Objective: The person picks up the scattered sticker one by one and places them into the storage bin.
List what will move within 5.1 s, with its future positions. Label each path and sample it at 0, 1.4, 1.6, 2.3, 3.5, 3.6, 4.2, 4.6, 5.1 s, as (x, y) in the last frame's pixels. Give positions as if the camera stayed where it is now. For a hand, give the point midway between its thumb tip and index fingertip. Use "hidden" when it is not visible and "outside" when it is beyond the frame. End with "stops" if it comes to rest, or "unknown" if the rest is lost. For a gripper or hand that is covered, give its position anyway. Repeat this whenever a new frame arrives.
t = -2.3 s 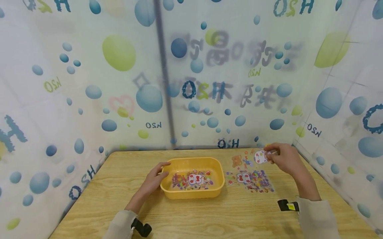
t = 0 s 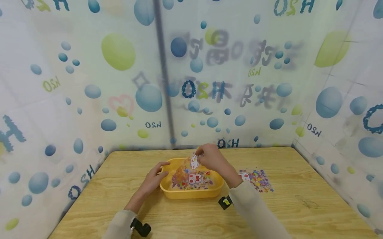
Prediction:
clear sticker sheet with orange bear and white character: (188, 168) (185, 175) (186, 175) (188, 178) stops
right hand: (194, 157) (188, 161) (189, 163) (197, 167) (199, 171) (199, 172) (200, 176) stops

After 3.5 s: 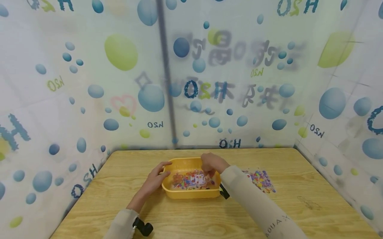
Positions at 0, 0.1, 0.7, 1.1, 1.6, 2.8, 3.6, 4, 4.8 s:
right hand: (201, 171) (201, 172) (202, 176) (202, 176) (200, 176) (210, 167) (241, 173) (252, 176) (257, 178)

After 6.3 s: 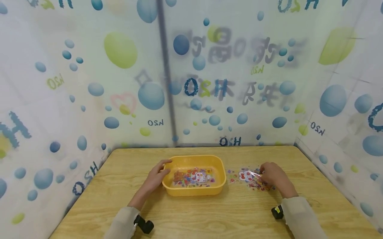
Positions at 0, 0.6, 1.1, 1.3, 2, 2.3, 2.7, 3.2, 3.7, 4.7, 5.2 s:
clear sticker sheet with red-bowed white cat: (245, 175) (246, 176) (247, 175) (246, 174) (251, 172) (254, 168) (255, 162) (254, 158) (250, 155) (221, 156) (205, 162)
right hand: (257, 176) (259, 177) (258, 177) (259, 174) (265, 167) (268, 162) (269, 157) (269, 153) (264, 151) (233, 149) (214, 155)

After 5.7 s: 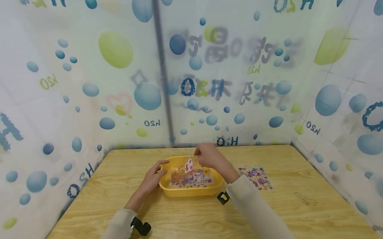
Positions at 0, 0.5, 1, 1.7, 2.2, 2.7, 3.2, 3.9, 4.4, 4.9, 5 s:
clear sticker sheet with red-bowed white cat: (189, 166) (179, 168) (179, 171) (183, 177) (184, 178) (185, 178) stops
right hand: (195, 158) (185, 159) (183, 163) (190, 167) (194, 166) (198, 168) (200, 172) (201, 174) (202, 168) (213, 163) (218, 163)

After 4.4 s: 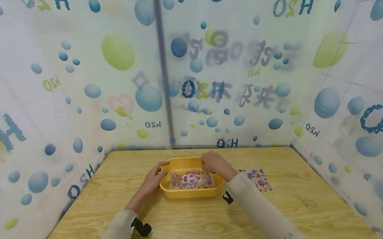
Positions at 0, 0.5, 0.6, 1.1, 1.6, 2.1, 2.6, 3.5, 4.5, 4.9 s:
right hand: (202, 169) (213, 164) (219, 164) (240, 168) (257, 170) (257, 174) (258, 175) (258, 179) (261, 172) (261, 170)

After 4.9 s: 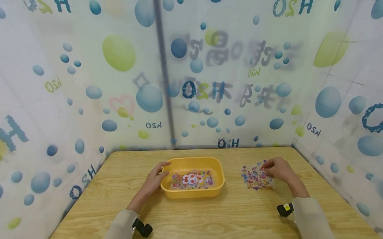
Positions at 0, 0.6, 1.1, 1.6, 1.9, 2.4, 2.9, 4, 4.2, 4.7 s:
clear sheet of small pink and purple stickers: (256, 172) (255, 168) (253, 163) (249, 160) (243, 158) (224, 158) (205, 163) (190, 174) (190, 174) (192, 176)
right hand: (262, 170) (260, 166) (257, 162) (253, 157) (247, 153) (226, 152) (206, 157) (190, 164) (191, 165) (195, 168)

